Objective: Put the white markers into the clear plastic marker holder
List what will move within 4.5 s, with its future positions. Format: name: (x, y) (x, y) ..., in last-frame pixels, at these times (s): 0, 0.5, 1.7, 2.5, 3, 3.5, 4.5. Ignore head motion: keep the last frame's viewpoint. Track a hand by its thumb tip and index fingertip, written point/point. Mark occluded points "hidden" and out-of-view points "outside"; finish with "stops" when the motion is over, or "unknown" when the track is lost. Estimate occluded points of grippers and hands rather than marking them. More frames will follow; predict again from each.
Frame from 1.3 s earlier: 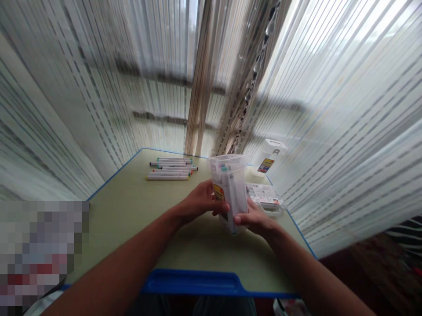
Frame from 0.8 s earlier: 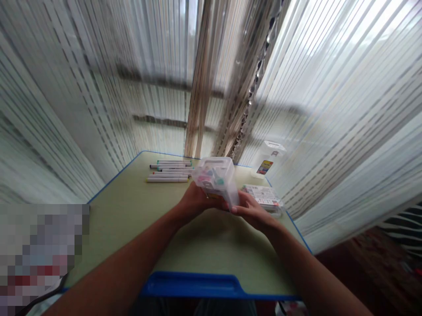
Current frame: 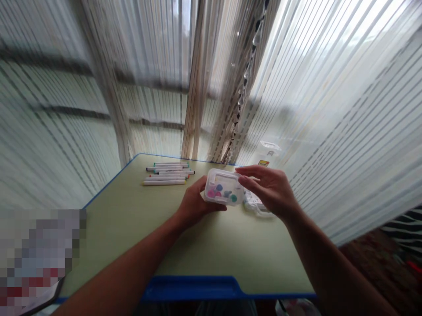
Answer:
clear plastic holder filled with markers: (223, 189) (227, 190) (224, 193) (226, 155) (234, 168) (232, 175) (235, 175)
left hand: (229, 210)/(219, 185) (232, 214)/(222, 189) (228, 202)/(218, 187) (238, 138)/(227, 155) (239, 158)/(232, 164) (227, 163)/(229, 170) (236, 179)/(228, 168)
right hand: (238, 181)/(235, 173) (231, 178)/(232, 178) (240, 188)/(228, 184) (251, 165)/(230, 175) (244, 181)/(231, 177) (248, 174)/(234, 182) (243, 187)/(232, 171)

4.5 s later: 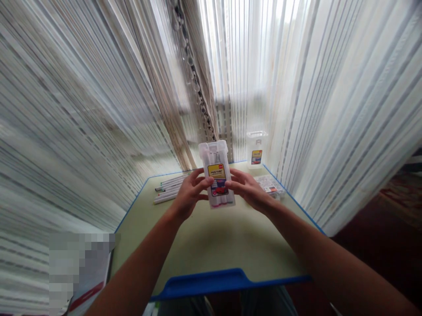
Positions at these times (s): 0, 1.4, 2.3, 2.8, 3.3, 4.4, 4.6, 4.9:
clear plastic holder filled with markers: (217, 175) (211, 171) (212, 171) (213, 186) (220, 196) (212, 175) (214, 173) (216, 171)
left hand: (215, 179)/(213, 170) (205, 170)/(211, 171) (203, 168)/(212, 166) (211, 199)/(208, 179) (219, 224)/(213, 194) (204, 172)/(214, 168) (204, 168)/(214, 166) (205, 167)/(216, 166)
right hand: (224, 183)/(216, 171) (232, 167)/(221, 172) (233, 167)/(223, 174) (235, 169)/(222, 177) (235, 169)/(222, 181) (237, 163)/(224, 182) (237, 163)/(226, 181) (238, 162)/(228, 179)

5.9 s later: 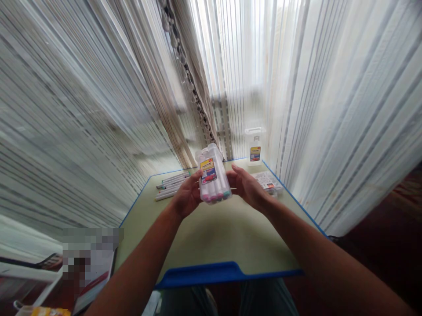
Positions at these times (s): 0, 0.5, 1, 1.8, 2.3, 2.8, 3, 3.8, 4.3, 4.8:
clear plastic holder filled with markers: (212, 174) (208, 177) (214, 185) (227, 167) (231, 151) (231, 151) (232, 150) stops
left hand: (204, 172)/(213, 172) (210, 200)/(204, 176) (211, 208)/(203, 185) (227, 185)/(220, 166) (229, 149)/(220, 132) (231, 148)/(223, 135) (232, 146)/(223, 134) (233, 143)/(224, 133) (233, 152)/(221, 137) (224, 170)/(216, 156)
right hand: (230, 164)/(220, 181) (217, 201)/(212, 181) (220, 207)/(214, 187) (238, 167)/(234, 141) (235, 146)/(231, 131) (231, 146)/(233, 137) (231, 145)/(234, 136) (235, 138)/(235, 134) (248, 135)/(249, 119) (259, 141)/(254, 128)

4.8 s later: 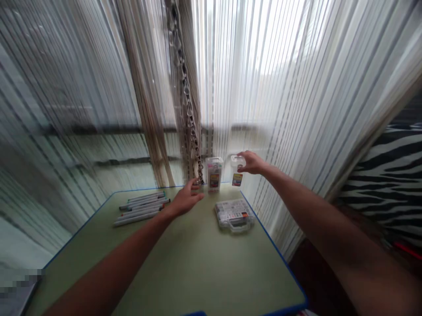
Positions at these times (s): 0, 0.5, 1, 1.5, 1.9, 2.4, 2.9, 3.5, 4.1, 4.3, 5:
empty clear plastic marker holder: (237, 172) (212, 193) (174, 218) (180, 225) (181, 225) (179, 227) (182, 229) (190, 240) (179, 223) (182, 215) (192, 221)
left hand: (204, 195)/(198, 180) (205, 203)/(197, 183) (189, 215)/(185, 208) (196, 230)/(190, 215) (196, 229)/(190, 216) (193, 227)/(191, 214) (195, 233)/(194, 215) (193, 254)/(196, 213) (172, 228)/(180, 205) (173, 209)/(170, 199) (183, 214)/(184, 215)
right hand: (239, 171)/(236, 158) (212, 176)/(215, 163) (184, 201)/(182, 188) (189, 210)/(189, 201) (189, 210)/(190, 209) (193, 205)/(193, 191) (198, 194)/(196, 190) (217, 178)/(207, 188) (200, 200)/(200, 205) (206, 202)/(202, 201) (206, 239)/(213, 241)

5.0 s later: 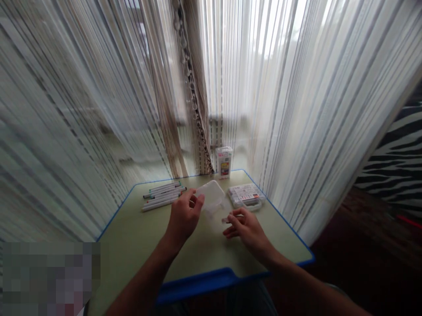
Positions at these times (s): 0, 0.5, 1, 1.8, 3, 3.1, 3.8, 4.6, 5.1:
empty clear plastic marker holder: (212, 201) (217, 214) stops
white marker with yellow ends: (158, 205) (158, 205) (158, 205) (166, 209) (202, 184) stops
left hand: (205, 195)/(204, 197) (207, 206)/(213, 202) (203, 210)/(207, 198) (168, 208)/(169, 207) (192, 187)/(195, 186) (192, 187)/(195, 187) (193, 189)/(193, 186) (189, 185)/(193, 184) (195, 189)/(194, 188)
right hand: (225, 215)/(231, 217) (231, 236)/(232, 242) (232, 236)/(237, 241) (216, 174)/(217, 181) (216, 183)/(215, 179) (215, 182)/(214, 177) (214, 182)/(215, 180) (217, 179)/(216, 178) (214, 184)/(216, 182)

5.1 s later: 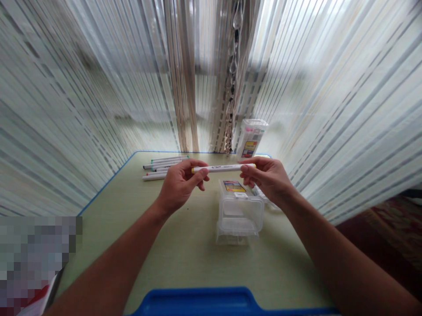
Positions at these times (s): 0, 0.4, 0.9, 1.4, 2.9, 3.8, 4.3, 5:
left hand: (211, 171)/(208, 168) (209, 168)/(208, 167) (207, 167)/(208, 164) (215, 176)/(210, 171) (203, 162)/(205, 163) (215, 173)/(208, 173) (203, 165)/(207, 163) (215, 173)/(211, 172)
right hand: (240, 168)/(240, 166) (244, 162)/(240, 164) (246, 162)/(243, 161) (239, 170)/(241, 166) (249, 161)/(242, 161) (240, 168)/(243, 168) (251, 163)/(243, 160) (240, 168)/(244, 168)

